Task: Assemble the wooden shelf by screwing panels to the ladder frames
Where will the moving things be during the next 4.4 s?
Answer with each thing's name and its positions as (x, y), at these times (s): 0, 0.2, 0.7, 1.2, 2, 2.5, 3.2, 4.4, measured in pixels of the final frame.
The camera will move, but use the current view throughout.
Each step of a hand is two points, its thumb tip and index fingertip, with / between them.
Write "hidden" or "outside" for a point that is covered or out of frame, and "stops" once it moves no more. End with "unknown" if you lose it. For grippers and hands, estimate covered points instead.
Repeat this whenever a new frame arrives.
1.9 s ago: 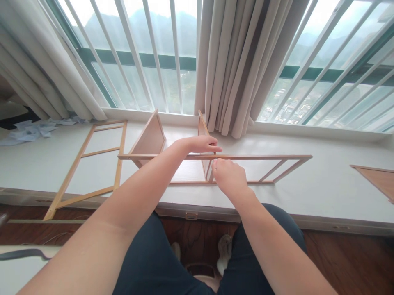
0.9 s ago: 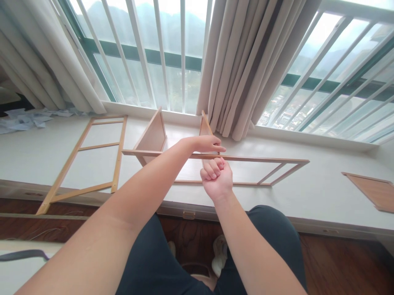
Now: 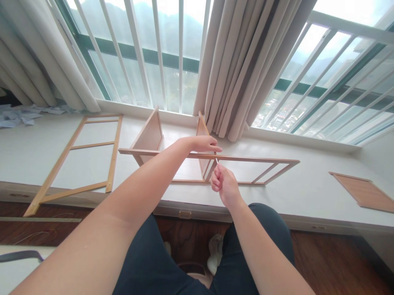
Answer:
silver L-shaped hex key: (217, 161) (217, 162) (218, 163) (218, 164) (217, 166) (221, 170) (223, 172) (219, 167)
left hand: (222, 153)/(209, 151) (223, 153)/(209, 151) (221, 153)/(209, 151) (221, 152)/(209, 151) (222, 137)/(215, 140) (218, 170)/(211, 177) (231, 167)/(225, 171) (220, 160)/(222, 165)
right hand: (218, 163)/(219, 175) (218, 165)/(220, 171) (220, 169)/(218, 173) (220, 172)/(220, 173) (220, 172)/(219, 173) (221, 176)/(221, 178) (222, 179)/(225, 181) (219, 174)/(222, 174)

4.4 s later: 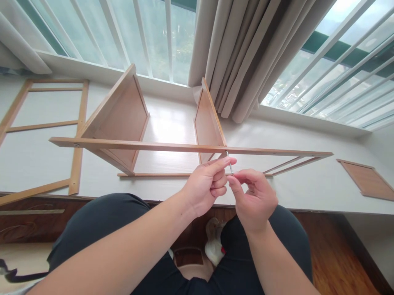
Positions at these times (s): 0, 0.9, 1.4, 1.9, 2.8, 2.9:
right hand: (230, 178)/(235, 178) (230, 175)/(234, 177) (237, 172)/(231, 176) (239, 172)/(230, 180) (228, 175)/(233, 177) (228, 175)/(232, 177)

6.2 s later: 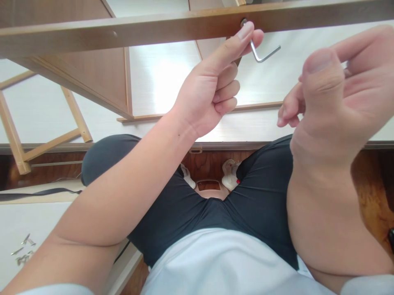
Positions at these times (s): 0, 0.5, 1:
left hand: (244, 28)/(236, 43) (246, 25)/(239, 47) (223, 36)/(227, 65)
right hand: (316, 48)/(304, 84) (295, 40)/(263, 85) (278, 32)/(257, 85)

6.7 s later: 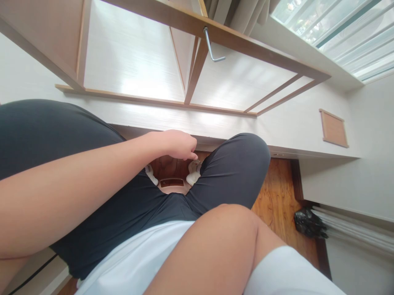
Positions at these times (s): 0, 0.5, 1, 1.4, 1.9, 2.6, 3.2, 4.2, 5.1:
silver L-shaped hex key: (211, 51) (211, 51) (211, 51) (211, 51) (202, 50) (203, 51) (205, 57) (206, 50) (205, 60)
left hand: (196, 159)/(182, 159) (195, 157)/(182, 158) (200, 115)/(197, 127) (194, 73)/(197, 94) (186, 39)/(199, 71) (189, 42)/(198, 68) (211, 14)/(205, 56) (208, 29)/(210, 45) (206, 31)/(205, 54)

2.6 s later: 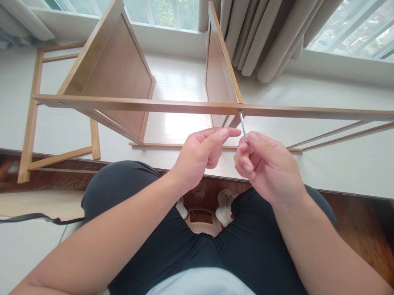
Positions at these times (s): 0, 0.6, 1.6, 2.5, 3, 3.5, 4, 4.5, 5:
left hand: (231, 129)/(238, 135) (254, 111)/(246, 129) (249, 115)/(250, 122) (247, 115)/(246, 129) (245, 119)/(248, 125) unknown
right hand: (247, 132)/(243, 152) (250, 134)/(249, 153) (259, 138)/(252, 148) (248, 132)/(240, 150) (265, 135)/(254, 149) (259, 138)/(257, 150) (256, 135)/(250, 149) (258, 135)/(248, 151) (255, 137)/(250, 147)

